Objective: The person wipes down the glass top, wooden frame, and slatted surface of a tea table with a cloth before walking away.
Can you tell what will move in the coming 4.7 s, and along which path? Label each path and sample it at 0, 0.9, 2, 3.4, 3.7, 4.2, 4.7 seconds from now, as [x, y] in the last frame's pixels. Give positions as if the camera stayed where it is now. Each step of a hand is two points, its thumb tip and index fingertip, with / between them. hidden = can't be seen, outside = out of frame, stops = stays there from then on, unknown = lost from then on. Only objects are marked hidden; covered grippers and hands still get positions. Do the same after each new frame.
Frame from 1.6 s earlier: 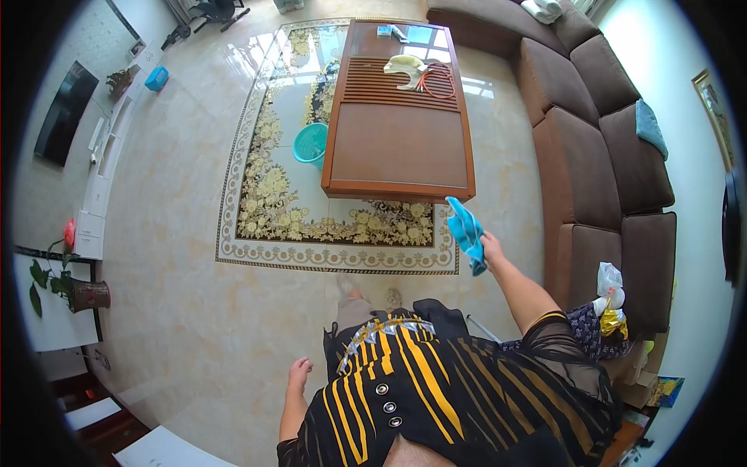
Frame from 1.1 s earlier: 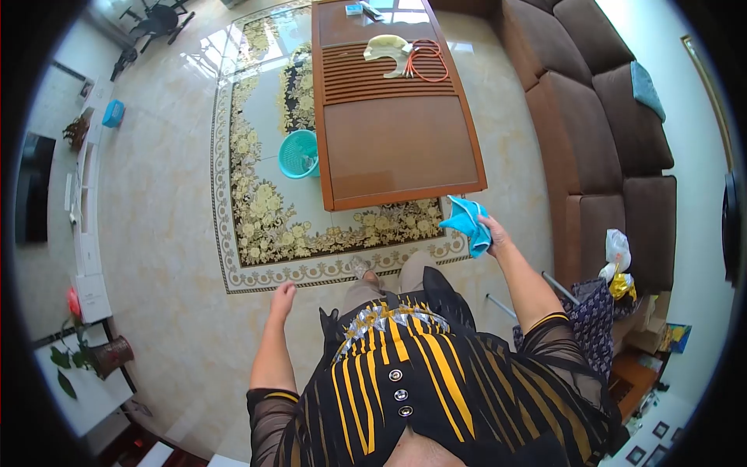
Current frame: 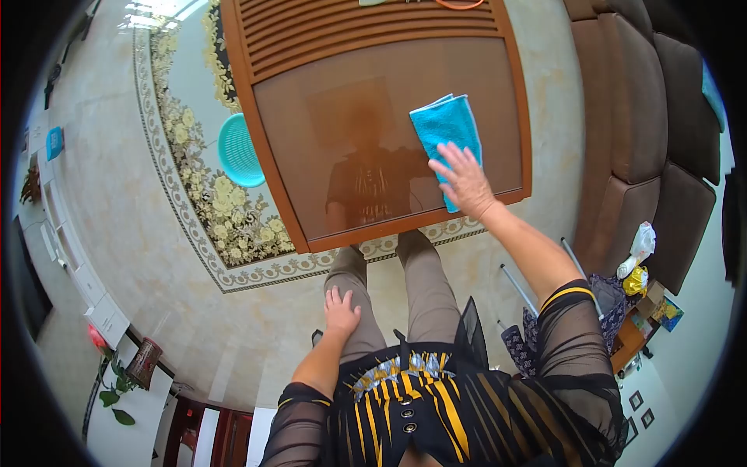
blue cleaning cloth: [448, 142] [483, 97] [404, 92] [411, 186] [372, 217] [520, 170] [509, 91]
left hand: [359, 309]/[351, 296] [349, 301]/[344, 287] [347, 304]/[342, 292] [349, 306]/[345, 294] [349, 303]/[347, 291] stops
right hand: [447, 183]/[434, 159] [482, 80]/[493, 65] [389, 73]/[402, 52] [389, 207]/[387, 187] [366, 232]/[356, 228] [508, 168]/[520, 157] [494, 56]/[504, 40]

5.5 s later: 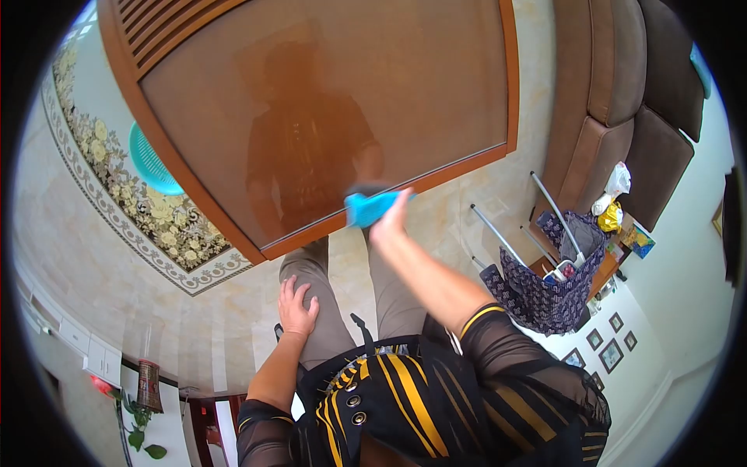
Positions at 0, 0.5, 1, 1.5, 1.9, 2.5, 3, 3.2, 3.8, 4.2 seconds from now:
blue cleaning cloth: [372, 208] [416, 181] [267, 257] [161, 163] [254, 241] [190, 163] [188, 188] [179, 210] [140, 84] [257, 243]
teal plastic wastebasket: [153, 161] [153, 161] [153, 161] [153, 161] [153, 161] [166, 154] [174, 184] [169, 209] [171, 202] [171, 202]
left hand: [314, 301]/[308, 287] [316, 304]/[307, 293] [324, 309]/[315, 301] [322, 311]/[312, 306] [323, 310]/[314, 305] [315, 313]/[305, 307] [312, 312]/[300, 305] [311, 310]/[299, 303] stops
right hand: [413, 184]/[392, 183] [433, 167]/[425, 164] [274, 255]/[274, 245] [185, 182]/[172, 175] [265, 251]/[267, 245] [193, 175]/[184, 166] [197, 203]/[197, 198] [194, 229]/[193, 225] [163, 96]/[166, 85] [266, 246]/[268, 239]

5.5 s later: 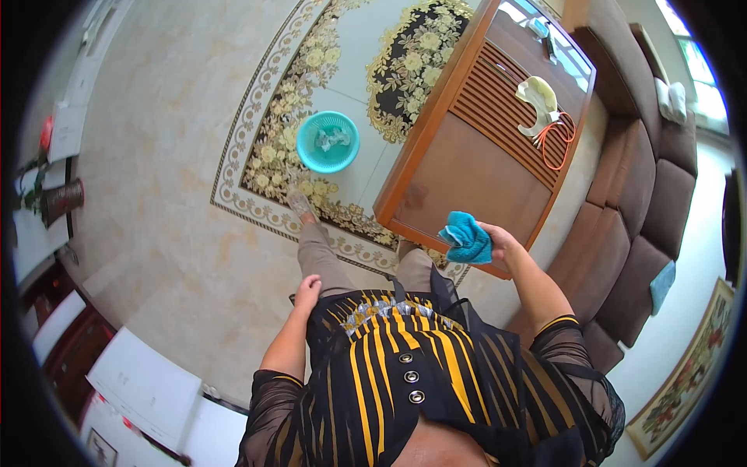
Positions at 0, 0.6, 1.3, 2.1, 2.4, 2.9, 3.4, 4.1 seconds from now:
blue cleaning cloth: [466, 238] [374, 228] [474, 120] [421, 71] [423, 109] [463, 31] [422, 111] [441, 79]
left hand: [319, 283]/[318, 278] [200, 201]/[202, 196] [263, 133]/[266, 133] [383, 39]/[385, 45] [374, 57]/[377, 62] [385, 49]/[389, 54] [388, 47]/[392, 51] [394, 38]/[398, 43]
right hand: [475, 219]/[461, 226] [401, 219]/[383, 221] [488, 112]/[470, 111] [417, 78]/[418, 81] [417, 116]/[418, 120] [463, 39]/[461, 38] [422, 114]/[422, 117] [436, 84]/[439, 89]

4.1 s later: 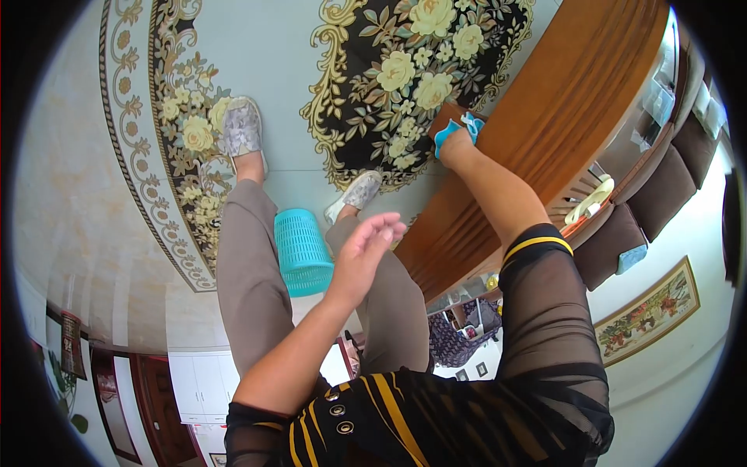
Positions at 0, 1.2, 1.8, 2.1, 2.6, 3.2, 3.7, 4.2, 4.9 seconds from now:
blue cleaning cloth: [456, 132] [583, 34] [637, 19] hidden hidden hidden hidden hidden hidden
left hand: [388, 229]/[396, 217] [391, 212]/[404, 198] [393, 189]/[404, 176] [393, 177]/[404, 164] [364, 186]/[364, 180] [392, 113]/[373, 100] outside unknown
right hand: [449, 157]/[451, 153] [581, 72]/[571, 56] [639, 50]/[636, 29] unknown

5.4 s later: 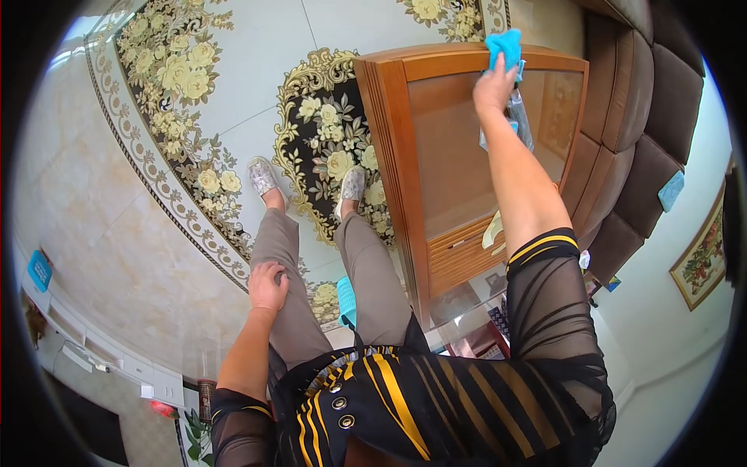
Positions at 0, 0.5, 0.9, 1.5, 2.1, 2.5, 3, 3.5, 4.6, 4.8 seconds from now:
blue cleaning cloth: [504, 54] [469, 189] [444, 164] [472, 184] [533, 180] [539, 161] [556, 131] [572, 118] [562, 65] [527, 56]
pale yellow sun visor: [494, 231] [494, 231] [494, 231] [494, 231] [525, 224] [535, 213] stops
left hand: [284, 276]/[281, 270] [285, 278]/[284, 272] [289, 280]/[288, 274] [412, 80]/[419, 60] [480, 62]/[469, 41] [479, 63]/[474, 45] stops
right hand: [487, 71]/[497, 53] [447, 213]/[458, 196] [417, 195]/[427, 174] [452, 199]/[467, 185] [529, 183]/[537, 181] [528, 173]/[538, 164] [538, 134]/[549, 120] [566, 102]/[574, 100] [551, 60]/[551, 56] [510, 57]/[511, 52]

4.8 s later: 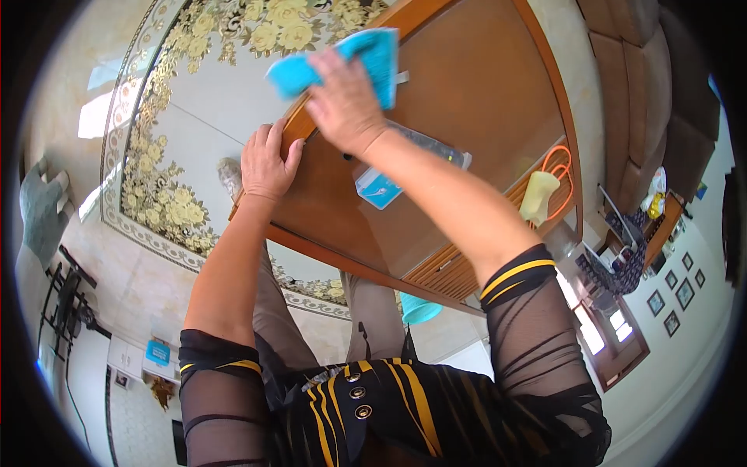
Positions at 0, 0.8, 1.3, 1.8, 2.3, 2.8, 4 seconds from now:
blue cleaning cloth: [341, 68] [353, 55] [384, 42] [438, 49] [425, 40] [418, 38] [492, 55]
right hand: [310, 105]/[313, 90] [342, 67]/[349, 41] [407, 55]/[404, 36] [461, 33]/[463, 8] [407, 41]/[423, 12] [369, 70]/[392, 32] [511, 24]/[534, 15]

